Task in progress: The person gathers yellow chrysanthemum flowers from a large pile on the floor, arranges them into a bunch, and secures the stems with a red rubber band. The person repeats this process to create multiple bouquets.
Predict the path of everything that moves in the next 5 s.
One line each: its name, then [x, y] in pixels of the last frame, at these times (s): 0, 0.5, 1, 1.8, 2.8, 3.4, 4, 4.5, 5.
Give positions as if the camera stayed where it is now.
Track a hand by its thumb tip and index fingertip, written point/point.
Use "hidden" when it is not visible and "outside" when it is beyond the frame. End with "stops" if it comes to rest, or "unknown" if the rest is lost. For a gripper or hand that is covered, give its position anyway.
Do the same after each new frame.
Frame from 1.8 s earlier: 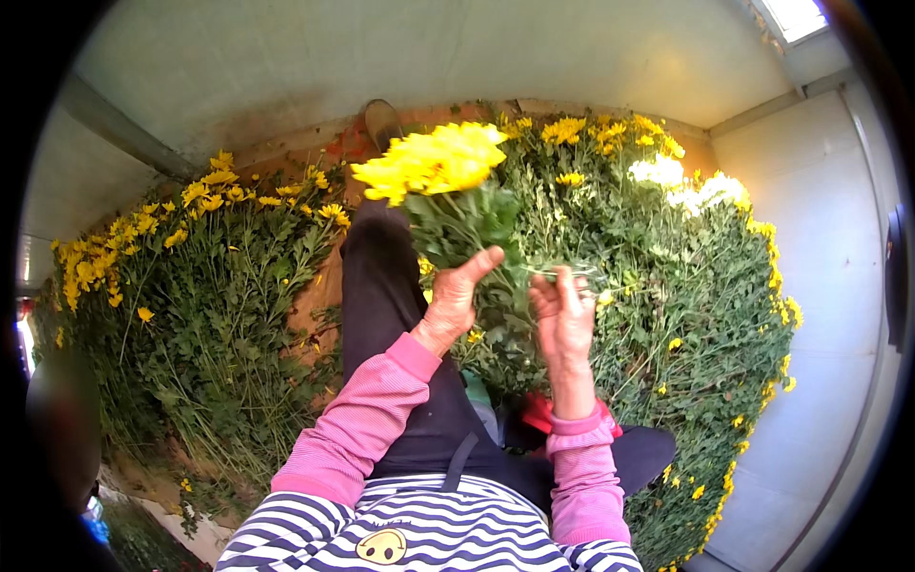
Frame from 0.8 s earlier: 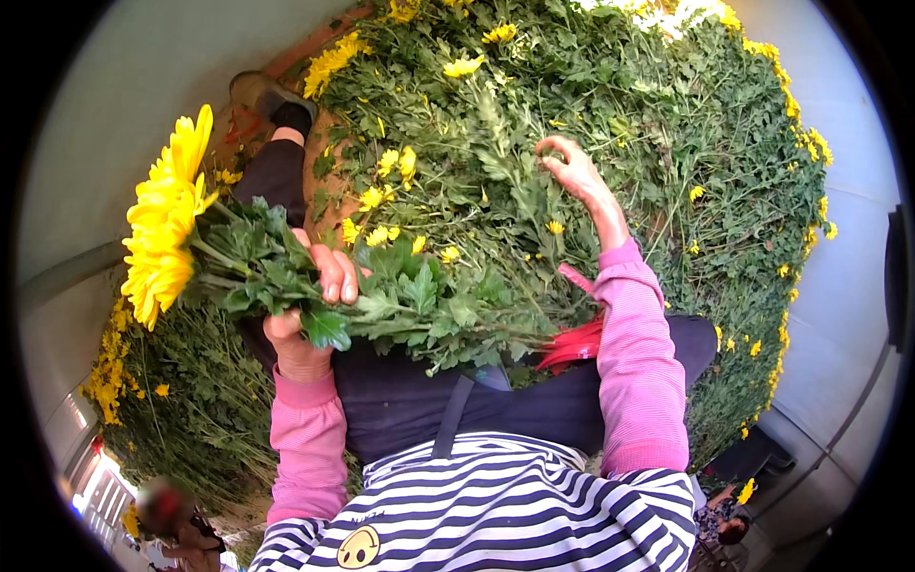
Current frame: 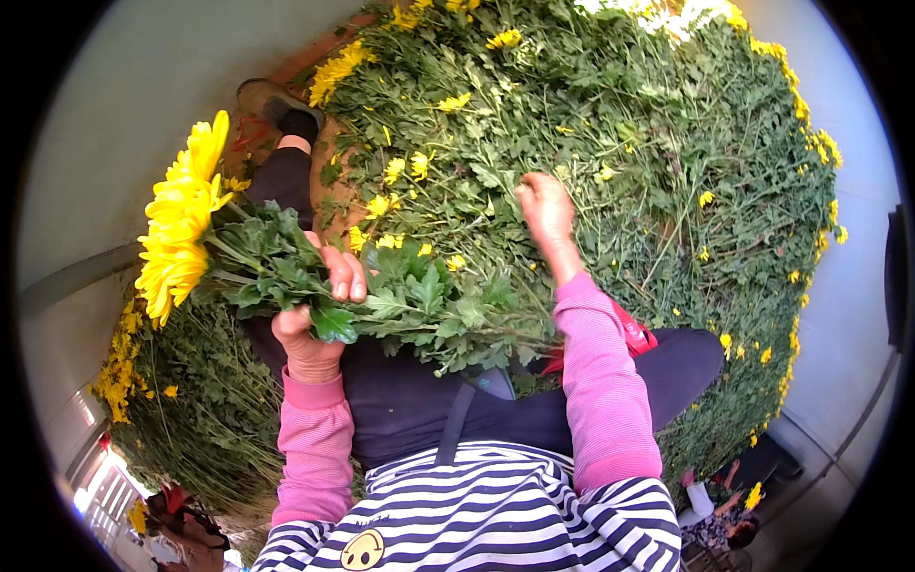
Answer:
yellow chrysanthemum bouquet: [279, 265] [280, 253] [312, 214] [320, 213] [239, 285] [248, 291] [258, 269] [256, 275] [262, 261]
yellow chrysanthemum stem: [508, 172] [501, 153] [279, 170] [155, 480] hidden hidden hidden hidden hidden
loose bunch of leafy chrysanthemums: [400, 143] [400, 143] [400, 143] [400, 143] [400, 143] [400, 143] [408, 114] [397, 85] outside
left hand: [300, 313]/[318, 237] [323, 306]/[344, 245] [344, 253]/[364, 221] [386, 286]/[391, 234] [271, 308]/[297, 296] [287, 338]/[306, 309] [298, 329]/[323, 272] [297, 327]/[319, 295] [296, 314]/[322, 269]
right hand: [519, 190]/[527, 182] [500, 179]/[519, 152] [513, 228]/[509, 195] [427, 323]/[401, 305] [429, 300]/[429, 299] [432, 227]/[445, 200] [451, 175]/[469, 146] [467, 150]/[479, 115] [634, 9]/outside

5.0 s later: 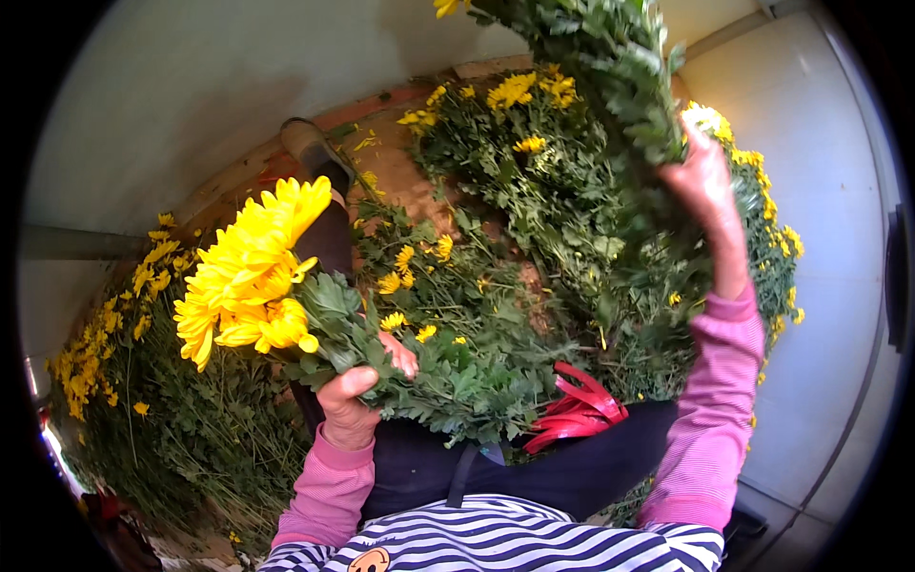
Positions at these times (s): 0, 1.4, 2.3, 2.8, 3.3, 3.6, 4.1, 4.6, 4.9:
loose bunch of leafy chrysanthemums: [622, 86] [510, 174] hidden hidden hidden hidden hidden hidden hidden
yellow chrysanthemum stem: hidden hidden [511, 205] [494, 223] [494, 223] [494, 223] [494, 223] [498, 243] [506, 221]
left hand: [364, 378]/[387, 340] [367, 382]/[385, 357] [374, 387]/[379, 331] [372, 381]/[387, 347] [376, 385]/[377, 332] [377, 381]/[380, 328] [378, 386]/[377, 328] [378, 369]/[394, 345] [383, 367]/[396, 330]
right hand: [659, 157]/[668, 121] [554, 230]/[564, 217] [581, 258]/[586, 232] [514, 258]/[520, 238] [525, 274]/[518, 266] [520, 270]/[510, 268] [543, 245]/[539, 238] [517, 268]/[518, 260] [543, 267]/[539, 254]

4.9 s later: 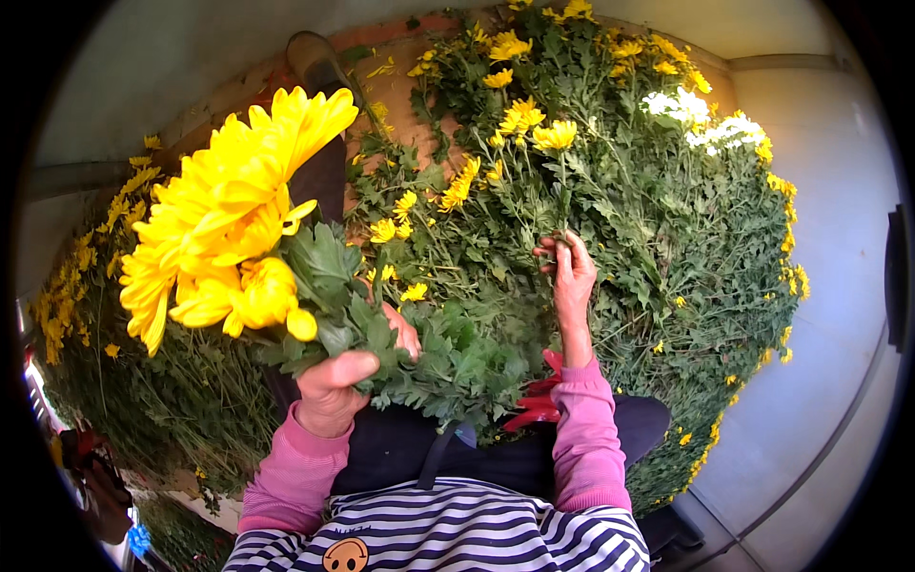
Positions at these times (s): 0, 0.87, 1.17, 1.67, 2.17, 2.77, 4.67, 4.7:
yellow chrysanthemum bouquet: [315, 279] [321, 357] [342, 337] [325, 341] [296, 342] [248, 363] [325, 207] [319, 206]
yellow chrysanthemum stem: [562, 214] [420, 353] [420, 348] [391, 303] [340, 294] [340, 383] hidden hidden
chrysanthemum stem with small buds: hidden [464, 234] [545, 224] [698, 304] [741, 320] hidden hidden hidden
left hand: [367, 362]/[387, 310] [357, 429]/[392, 335] [354, 415]/[391, 321] [335, 397]/[381, 309] [304, 404]/[321, 327] [297, 421]/[320, 400] [384, 266]/[393, 231] [374, 269]/[389, 234]
right hand: [559, 245]/[557, 230] [492, 320]/[478, 317] [528, 307]/[512, 308] [663, 327]/[637, 316] [705, 347]/[694, 344] [538, 240]/[556, 219] [497, 374]/[499, 359] [476, 369]/[477, 354]

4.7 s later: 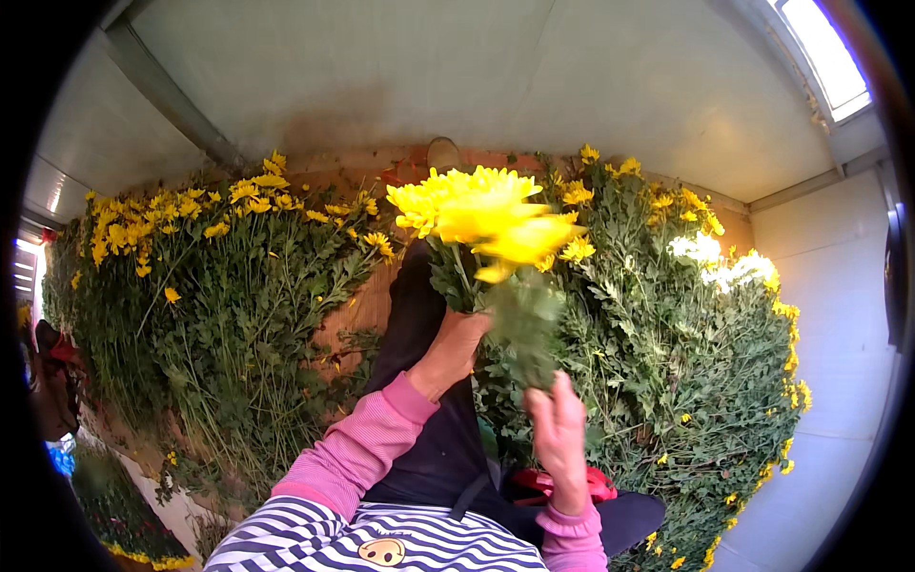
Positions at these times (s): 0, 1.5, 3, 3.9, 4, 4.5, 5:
yellow chrysanthemum bouquet: [469, 257] [445, 293] [449, 322] [422, 302] [426, 298] [422, 288] hidden
left hand: [496, 304]/[504, 290] [469, 347]/[485, 329] [472, 407]/[506, 375] [416, 392]/[469, 300] [420, 393]/[472, 298] [376, 316]/[406, 288] unknown
right hand: [538, 392]/[541, 382] [573, 331]/[579, 321] [497, 407]/[497, 387] [559, 348]/[565, 337] [558, 349]/[562, 341] [526, 395]/[518, 386] [607, 339]/[611, 319]

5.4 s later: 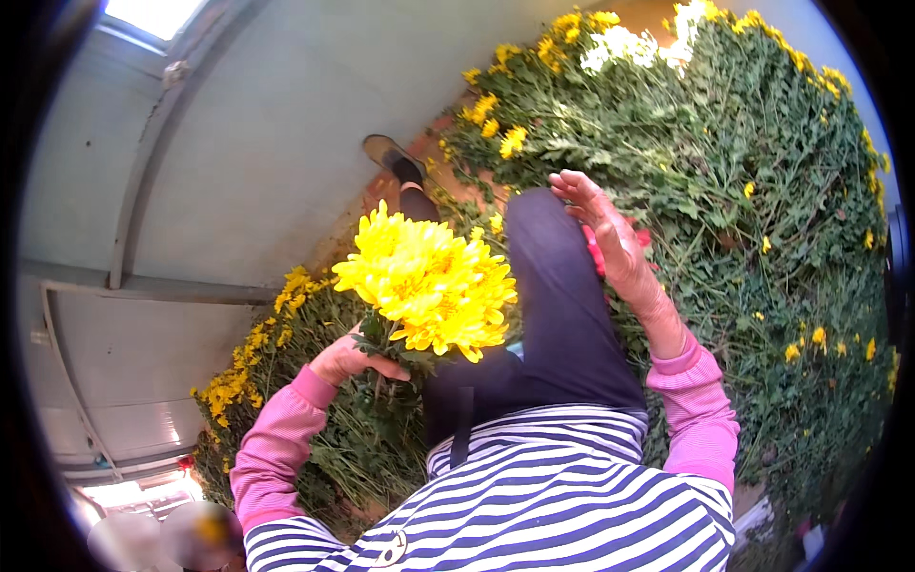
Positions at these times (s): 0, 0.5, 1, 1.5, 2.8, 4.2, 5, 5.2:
yellow chrysanthemum bouquet: [415, 300] [476, 303] [507, 297] [486, 311] [411, 256] [271, 280] [474, 327] [473, 331]
red tie strip: hidden hidden hidden hidden [636, 269] [369, 203] [447, 326] [459, 282]
left hand: [403, 380]/[414, 319] [453, 354]/[477, 325] [492, 351]/[463, 277] [498, 342]/[462, 272] [430, 300]/[430, 281] [316, 316]/[335, 270] [490, 324]/[480, 304] [507, 322]/[494, 314]
right hand: [611, 224]/[569, 171] [525, 333]/[515, 243] [555, 265]/[526, 215] [527, 319]/[491, 263] [646, 275]/[645, 267] [418, 191]/[412, 201] [465, 365]/[451, 358] [448, 280]/[448, 293]

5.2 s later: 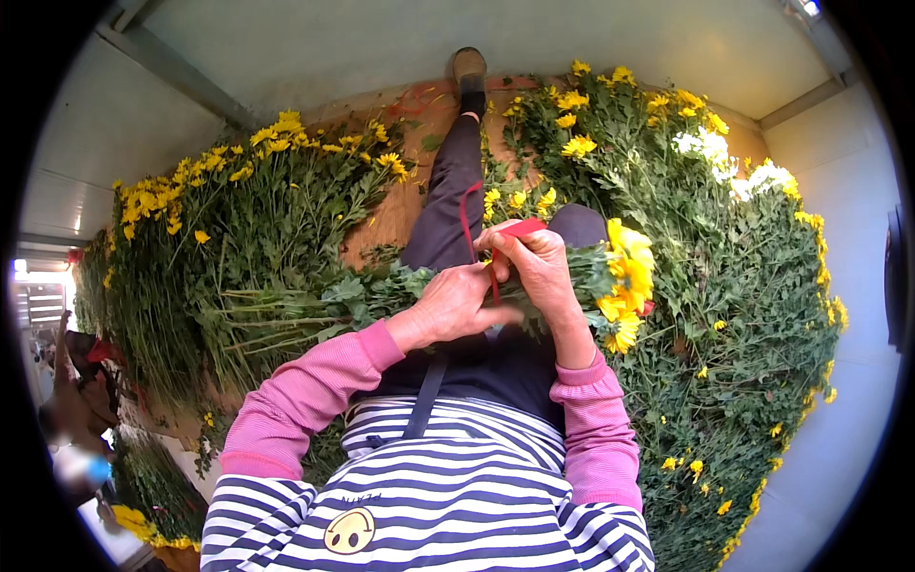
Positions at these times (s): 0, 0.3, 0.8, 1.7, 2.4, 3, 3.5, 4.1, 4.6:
yellow chrysanthemum bouquet: [472, 293] [464, 293] [453, 291] [471, 286] stops
red tie strip: [493, 240] [501, 268] [506, 262] [481, 281] [480, 276] [489, 282] [480, 276] [480, 258] [477, 259]
left hand: [508, 303]/[494, 288] [506, 285]/[500, 276] [491, 285]/[494, 272] [475, 256]/[482, 240] [456, 260]/[448, 249] [488, 271]/[495, 279] [482, 259]/[490, 257] [474, 281]/[473, 240] [474, 277]/[477, 272]
right hand: [495, 235]/[483, 246] [467, 237]/[496, 246] [525, 226]/[495, 243] [495, 254]/[481, 219] [497, 282]/[503, 290] [503, 295]/[508, 301] [488, 275]/[496, 265] [487, 264]/[493, 269] [491, 274]/[494, 276]

